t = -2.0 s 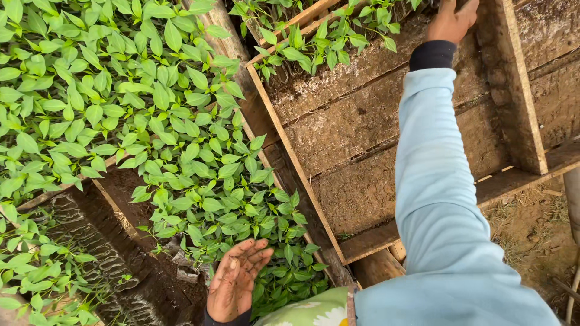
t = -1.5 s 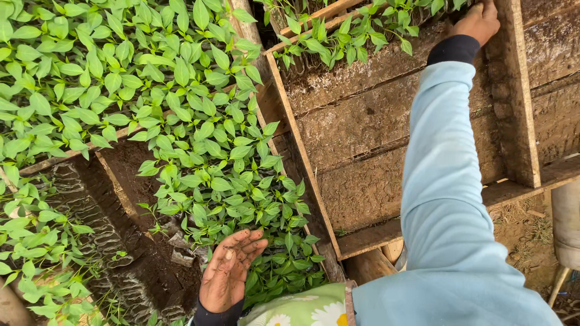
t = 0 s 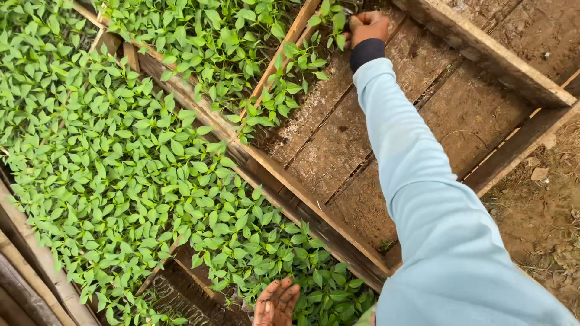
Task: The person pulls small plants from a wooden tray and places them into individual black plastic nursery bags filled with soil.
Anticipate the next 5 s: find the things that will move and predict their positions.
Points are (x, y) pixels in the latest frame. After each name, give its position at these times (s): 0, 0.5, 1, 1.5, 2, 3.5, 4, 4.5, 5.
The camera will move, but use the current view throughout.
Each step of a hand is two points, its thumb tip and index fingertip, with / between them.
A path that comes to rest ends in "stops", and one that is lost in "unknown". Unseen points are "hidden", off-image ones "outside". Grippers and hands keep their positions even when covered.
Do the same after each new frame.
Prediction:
bunch of bagged seedlings: (352, 11) (361, 1) (352, 8) (350, 17) hidden hidden hidden hidden hidden
left hand: (270, 302)/(276, 283) (271, 300)/(279, 282) (272, 301)/(279, 283) (268, 308)/(275, 288) (267, 314)/(273, 294) outside/(270, 318) outside/(268, 322) stops
right hand: (354, 17)/(356, 18) (370, 3)/outside (355, 21)/(356, 10) (345, 32)/(348, 30) (338, 55)/(344, 43) (322, 76)/(325, 71) (315, 87)/(322, 81) (308, 99)/(314, 88) (310, 98)/(316, 90)

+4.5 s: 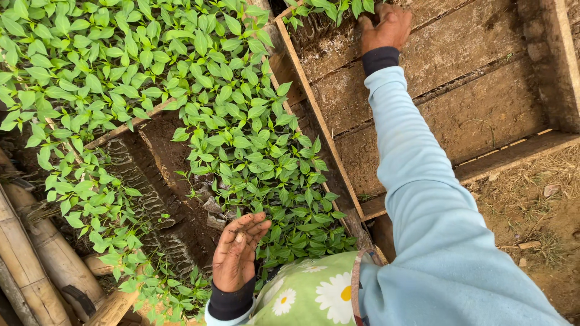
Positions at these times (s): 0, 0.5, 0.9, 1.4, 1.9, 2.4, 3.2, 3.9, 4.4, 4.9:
bunch of bagged seedlings: hidden hidden hidden hidden hidden hidden hidden (187, 233) (177, 230) (196, 224)
left hand: (242, 239)/(250, 219) (242, 241)/(250, 222) (243, 241)/(250, 221) (242, 240)/(250, 221) (240, 240)/(248, 222) (239, 241)/(247, 223) (196, 266)/(198, 255) outside/(168, 316) outside/(178, 317) outside/(199, 312)
right hand: (362, 18)/(374, 9) (364, 19)/(376, 12) (353, 22)/(367, 17) (353, 21)/(365, 18) (340, 28)/(349, 29) (331, 34)/(351, 25) (287, 52)/(286, 45) (191, 247)/(186, 222) (192, 251)/(171, 218) (202, 228)/(190, 201)

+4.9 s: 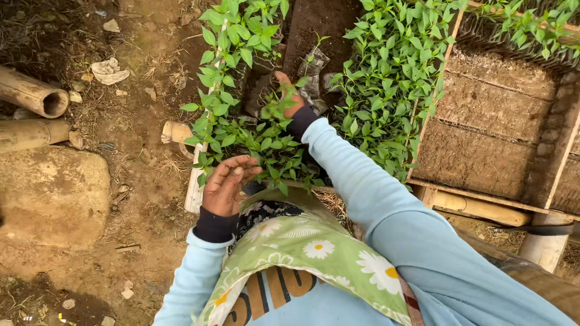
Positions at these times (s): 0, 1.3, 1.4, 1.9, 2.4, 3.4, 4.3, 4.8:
bunch of bagged seedlings: (265, 95) (253, 169) (257, 168) (252, 179) (242, 168) (255, 145) (263, 105) (258, 116)
left hand: (241, 171)/(247, 158) (221, 162)/(250, 139) (223, 160)/(254, 138) (230, 158)/(269, 145) (214, 160)/(238, 141) (233, 145)/(238, 125) (231, 110)/(252, 89) (233, 120)/(246, 98)
right hand: (271, 101)/(277, 73) (280, 150)/(277, 149) (286, 150)/(282, 149) (281, 161)/(289, 166) (252, 160)/(270, 117) (275, 141)/(269, 125) (330, 18)/(333, 5) (332, 0)/outside

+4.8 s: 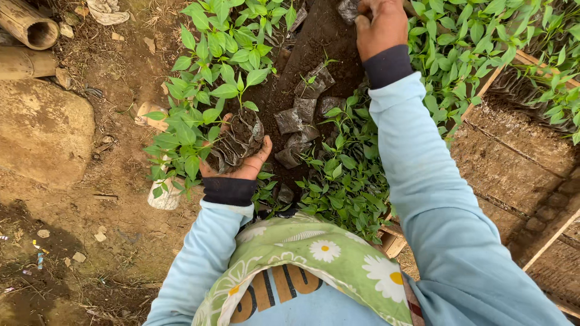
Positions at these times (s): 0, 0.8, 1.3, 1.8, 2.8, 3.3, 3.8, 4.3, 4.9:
bunch of bagged seedlings: (236, 141) (228, 152) (228, 150) (223, 149) (225, 147) (229, 141) (250, 123) (285, 129) (438, 123)
soil bag with tiny sprout: (349, 9) (346, 12) (345, 10) outside (335, 19) (342, 15) stops
small plastic soil bag: (288, 120) (288, 120) (288, 120) (288, 120) (288, 120) (288, 109) (316, 25) stops
left hand: (205, 143)/(226, 117) (194, 151)/(217, 126) (197, 144)/(220, 125) (189, 150)/(213, 127) (190, 136)/(226, 119) (203, 133)/(230, 114) (219, 125)/(245, 104) (259, 117)/(284, 104) (431, 104)/(421, 76)
right hand: (356, 20)/(358, 5) (353, 23)/(357, 20) (336, 25)/(358, 3) (339, 14)/outside (328, 37)/(335, 32) (288, 109)/(290, 95) (318, 50)/(317, 48) (303, 115)/(313, 101) (423, 137)/(474, 86)

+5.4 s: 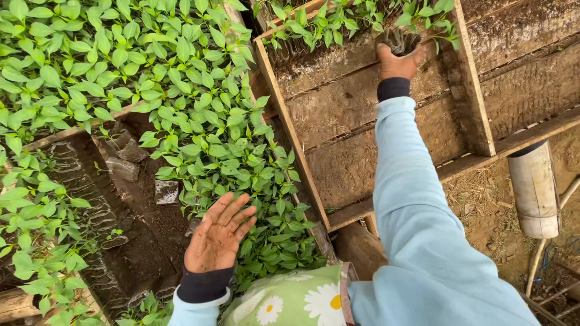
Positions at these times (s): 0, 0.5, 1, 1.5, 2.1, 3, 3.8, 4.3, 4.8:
bunch of bagged seedlings: (401, 38) (426, 22) (421, 16) hidden hidden hidden hidden hidden hidden
bunch of bagged seedlings: hidden hidden hidden hidden (146, 288) (203, 272) (197, 272) (150, 317) (128, 305)
left hand: (207, 215)/(232, 196) (209, 213)/(229, 195) (215, 217)/(232, 196) (155, 268)/(165, 248) outside outside outside outside/(116, 309) (123, 297)/(131, 265)
right hand: (382, 46)/(423, 47) (408, 22)/(454, 8) (405, 22)/(443, 21) unknown

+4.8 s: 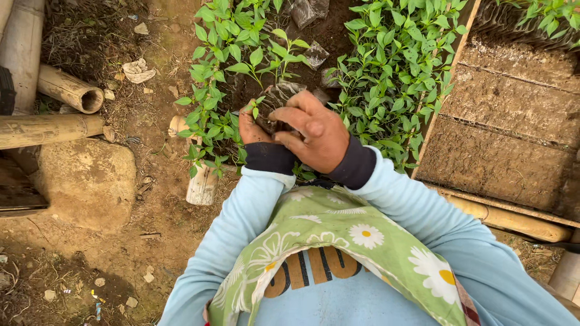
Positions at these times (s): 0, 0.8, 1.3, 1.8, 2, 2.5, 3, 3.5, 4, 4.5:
bunch of bagged seedlings: (276, 104) (248, 140) (240, 141) (235, 150) (233, 153) (237, 156) (244, 152) (280, 134) (291, 116) (391, 55)
single bagged seedling: hidden (304, 162) (304, 162) (304, 162) (304, 163) (301, 168) (308, 170) (302, 118) hidden hidden
left hand: (248, 108)/(265, 91) (223, 134)/(241, 126) (216, 138)/(230, 128) (210, 149)/(228, 133) (205, 154)/(227, 136) (210, 153)/(232, 133) (218, 148)/(240, 128) (256, 118)/(277, 109) (256, 117)/(278, 100) (322, 69)/(344, 52)
right hand: (276, 124)/(276, 114) (337, 24)/(333, 22) unknown

